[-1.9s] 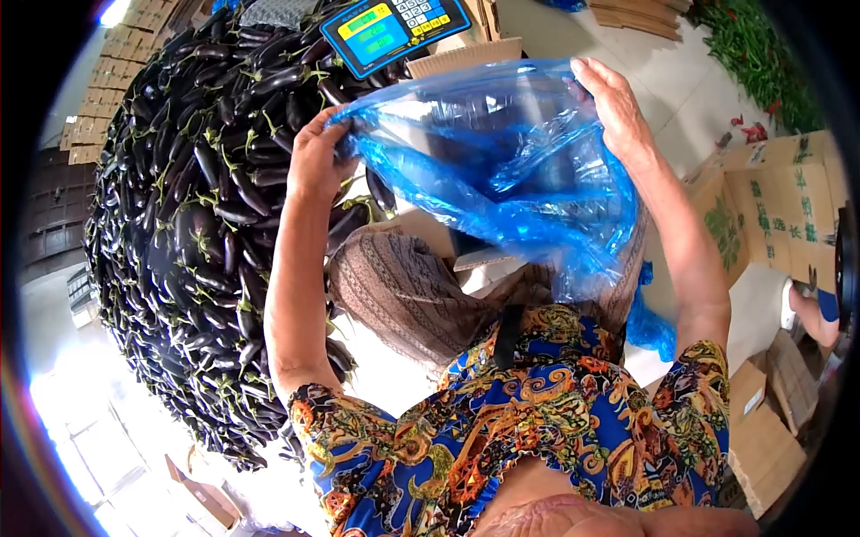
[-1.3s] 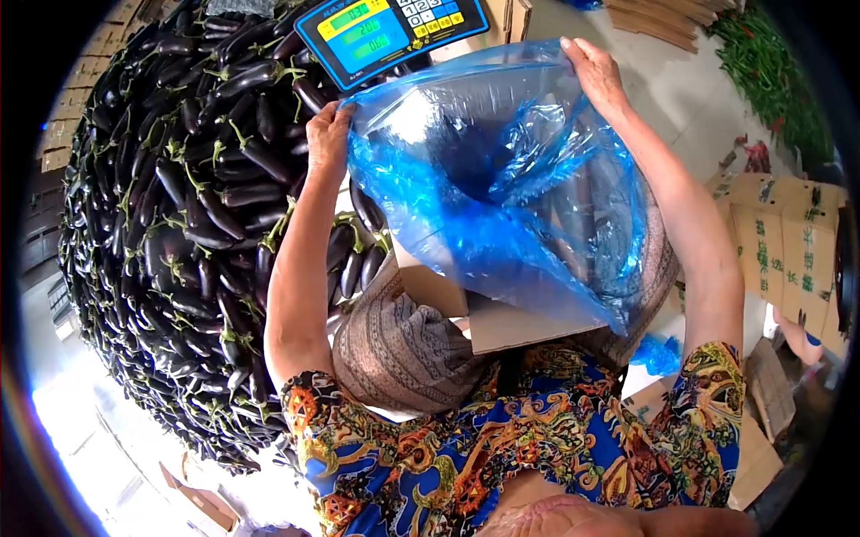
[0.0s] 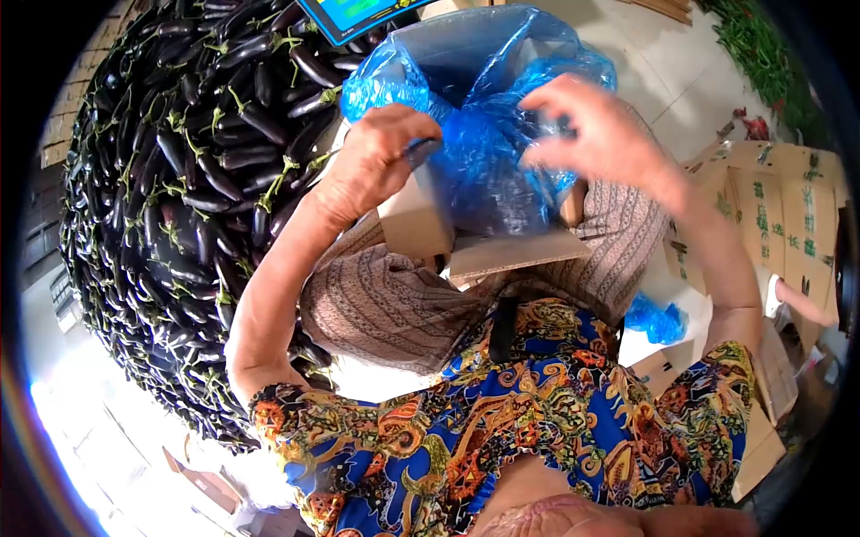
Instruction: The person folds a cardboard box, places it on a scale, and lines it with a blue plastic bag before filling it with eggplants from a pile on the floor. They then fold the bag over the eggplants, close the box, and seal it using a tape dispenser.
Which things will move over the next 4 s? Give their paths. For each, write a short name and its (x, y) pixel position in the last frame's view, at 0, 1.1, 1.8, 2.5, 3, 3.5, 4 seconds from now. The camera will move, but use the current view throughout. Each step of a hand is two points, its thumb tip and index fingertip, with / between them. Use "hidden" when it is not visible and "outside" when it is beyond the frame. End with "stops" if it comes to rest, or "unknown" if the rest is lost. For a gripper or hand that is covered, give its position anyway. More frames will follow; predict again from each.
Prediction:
blue plastic bag: (481, 121) (462, 123) (492, 141) (472, 156) (477, 146) (533, 137) (454, 129)
open cardboard box: (484, 168) (484, 168) (484, 168) (462, 166) (455, 164) (479, 145) (479, 145)
purple eggplant: hidden hidden hidden hidden hidden (297, 150) (273, 159)
left hand: (425, 148)/(436, 136) (277, 101)/(294, 95) (375, 198)/(374, 200) (391, 221)/(382, 224) (409, 220)/(414, 223) (309, 154)/(289, 137) (217, 221)/(281, 197)
right hand: (525, 161)/(533, 110) (483, 188)/(482, 181) (571, 259)/(556, 237) (618, 170)/(601, 148) (465, 118)/(459, 88) (516, 100)/(508, 93) (438, 85)/(440, 88)

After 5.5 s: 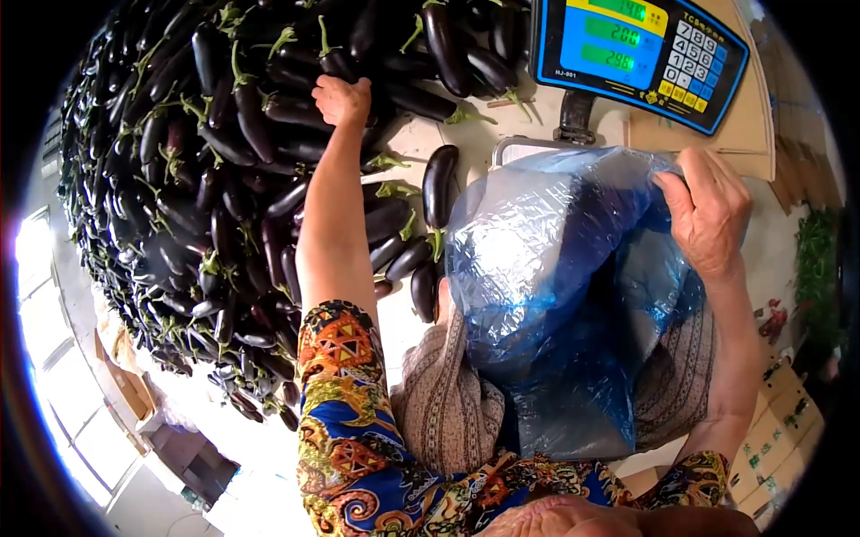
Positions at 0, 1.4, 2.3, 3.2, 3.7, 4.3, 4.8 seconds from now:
blue plastic bag: (571, 289) (576, 297) (614, 320) (597, 311) (614, 328) (616, 326) (606, 326)
open cardboard box: (571, 298) (575, 307) (598, 317) (589, 321) stops
purple eggplant: (417, 101) (415, 99) (559, 248) hidden hidden hidden hidden
purple eggplant: (447, 51) (447, 51) hidden (441, 39) (373, 140) (603, 364) (593, 319)
left hand: (367, 81)/(329, 84) (436, 124)/(447, 104) (554, 288)/(583, 276) (465, 51)/(419, 36) (355, 107)/(402, 110) (594, 378)/(653, 318) (630, 306)/(614, 239)
right hand: (655, 170)/(687, 175) (648, 184)/(680, 180) (630, 177)/(648, 166) (638, 217)/(673, 212) (638, 189)/(670, 189) (638, 171)/(664, 172) (633, 168)/(659, 171)

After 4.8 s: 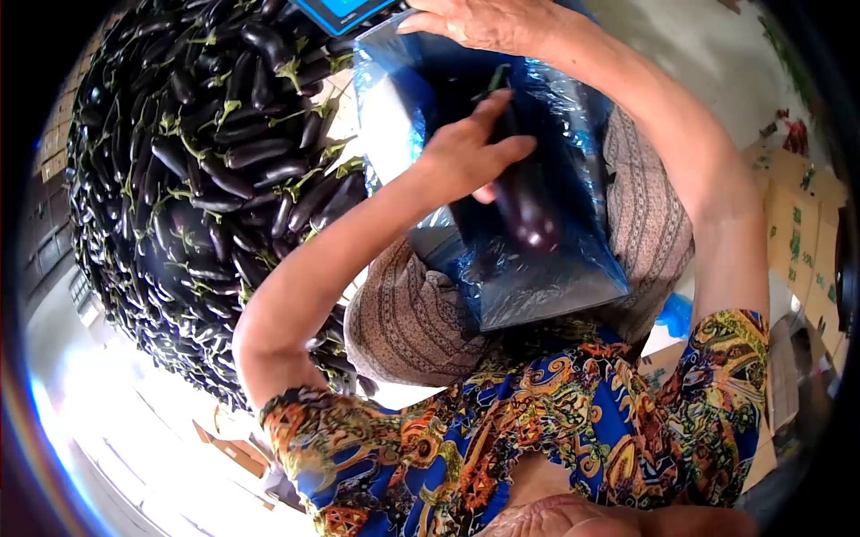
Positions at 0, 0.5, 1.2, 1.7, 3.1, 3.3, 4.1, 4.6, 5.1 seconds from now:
blue plastic bag: (497, 175) (464, 157) (454, 171) (462, 170) (496, 185) (499, 183) (500, 178) (485, 179) (459, 181)
open cardboard box: (500, 181) (472, 177) (446, 181) (454, 183) (502, 191) (505, 190) (508, 185) (487, 185) (460, 189)
purple eggplant: (517, 181) (535, 146) stops
purple eggplant: hidden hidden (288, 175) (308, 181) (498, 160) (497, 158) (499, 153) (502, 143) (507, 159)
left hand: (532, 146)/(498, 97) (506, 201)/(531, 148) (299, 177)/(300, 164) (324, 169)/(291, 179) (512, 143)/(471, 95) (513, 128)/(464, 96) (514, 121)/(472, 94) (504, 129)/(490, 102) (272, 203)/(270, 194)
right hand: (407, 29)/(447, 11) (402, 21)/outside outside (416, 6)/outside (407, 33)/(445, 13) (407, 33)/(442, 13) (402, 32)/(441, 14) (398, 34)/(426, 20) (417, 17)/outside

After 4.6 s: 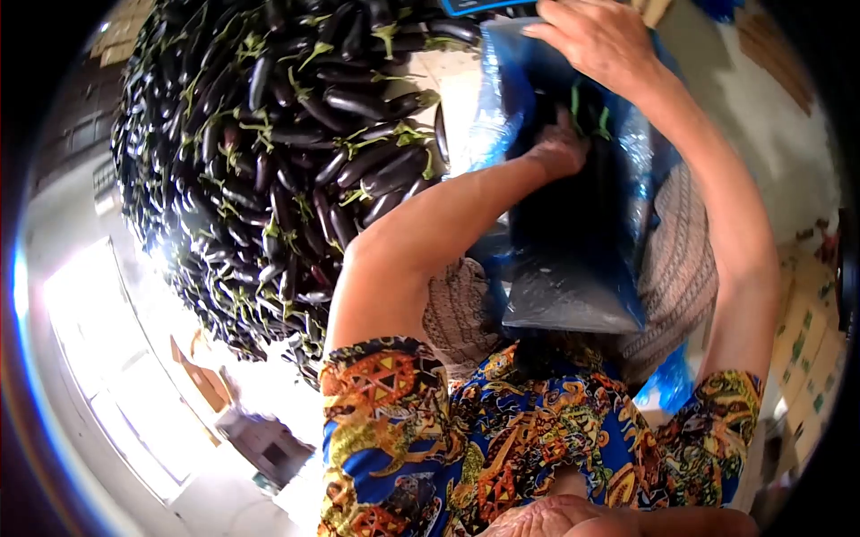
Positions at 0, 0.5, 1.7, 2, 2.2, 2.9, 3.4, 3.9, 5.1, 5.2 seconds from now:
blue plastic bag: (567, 188) (556, 186) (567, 201) (562, 198) (559, 194) (562, 197) (561, 190) (581, 182) (598, 182) (592, 180)
open cardboard box: (567, 195) (571, 199) (575, 211) (562, 205) (561, 202) (563, 204) (562, 194) (587, 196) stops
purple eggplant: hidden (321, 160) (394, 243) (543, 239) (538, 211) (553, 183) hidden hidden hidden hidden
purple eggplant: hidden hidden hidden hidden hidden hidden hidden (359, 101) (619, 157) (611, 158)
left hand: (580, 155)/(574, 126) (334, 150)/(335, 141) (365, 265)/(364, 167) (564, 227)/(563, 180) (552, 198)/(551, 166) (575, 154)/(584, 125) (590, 178)/(593, 156) (375, 90)/(366, 116) (608, 149)/(630, 131) (597, 167)/(615, 150)
right hand: (532, 31)/(560, 29) (554, 23)/(570, 10) (561, 46)/(596, 45) (544, 43)/(576, 41) (537, 39)/(568, 35) (542, 34)/(574, 33) (537, 32)/(563, 25) (573, 21)/(579, 6) (697, 31)/(687, 7) (710, 35)/(707, 4)

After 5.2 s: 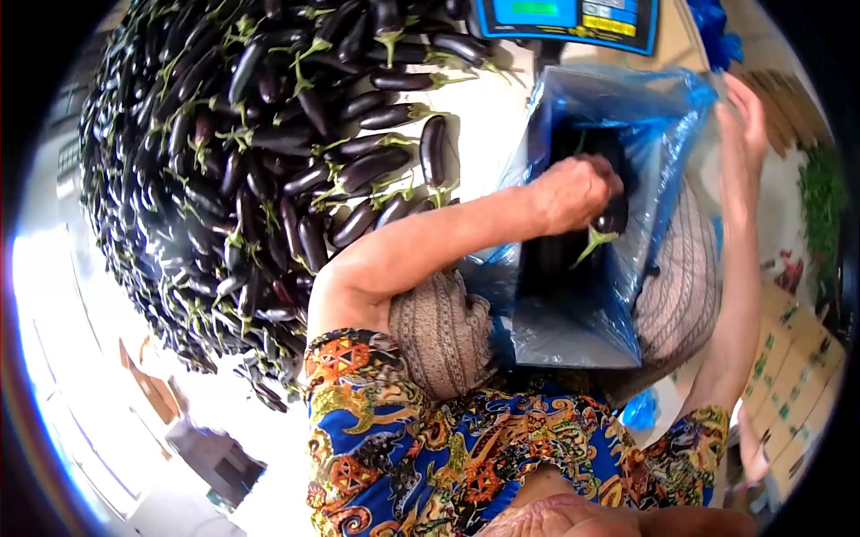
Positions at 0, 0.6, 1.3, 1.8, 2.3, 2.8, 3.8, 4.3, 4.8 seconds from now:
purple eggplant: (609, 199) (572, 162) (616, 195) (616, 197) (616, 183) (615, 191) (615, 191) (628, 204) (616, 191)
purple eggplant: (399, 54) (400, 54) (378, 91) (594, 207) (585, 181) (562, 188) (589, 186) (592, 185) (581, 182)
curved purple eggplant: (434, 150) (434, 150) (434, 150) (434, 150) (434, 150) (434, 150) (434, 150) (423, 143) (356, 180)
left hand: (594, 206)/(613, 191) (426, 76)/(429, 50) (400, 101)/(389, 66) (569, 276)/(610, 258) (574, 198)/(598, 179) (510, 187)/(517, 166) (448, 167)/(431, 153) (428, 157)/(411, 153) (369, 192)/(358, 181)
right hand: (722, 104)/(726, 75) (609, 168)/(599, 154) (638, 209)/(615, 179) (622, 225)/(611, 192) (612, 226)/(619, 213) (562, 270)/(565, 240) (578, 171)/(586, 133) (575, 165)/(588, 126) (576, 187)/(585, 130)

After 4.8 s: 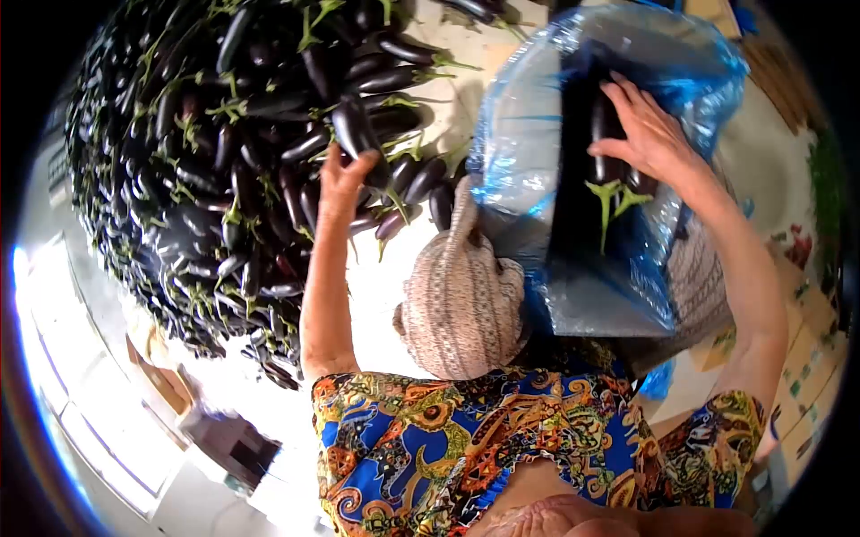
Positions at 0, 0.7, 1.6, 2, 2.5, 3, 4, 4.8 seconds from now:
purple eggplant: (642, 150) (644, 148) (651, 170) (647, 164) stops
curved purple eggplant: (357, 141) hidden hidden hidden hidden hidden (396, 138) (380, 153)
purple eggplant: (407, 50) (411, 51) (640, 215) (615, 191) (575, 133) (564, 125) (587, 129) hidden
left hand: (372, 152)/(360, 142) (434, 65)/(438, 50) (617, 327)/(643, 338) (596, 267)/(625, 258) (576, 176)/(584, 173) (566, 162)/(575, 159) (380, 163)/(384, 156) (365, 208)/(393, 164)
right hand: (601, 144)/(609, 84) (604, 147)/(612, 82) (605, 156)/(605, 88) (601, 148)/(604, 88) (611, 149)/(602, 84) (600, 152)/(605, 92) (682, 192)/(681, 157) (654, 198)/(645, 159)

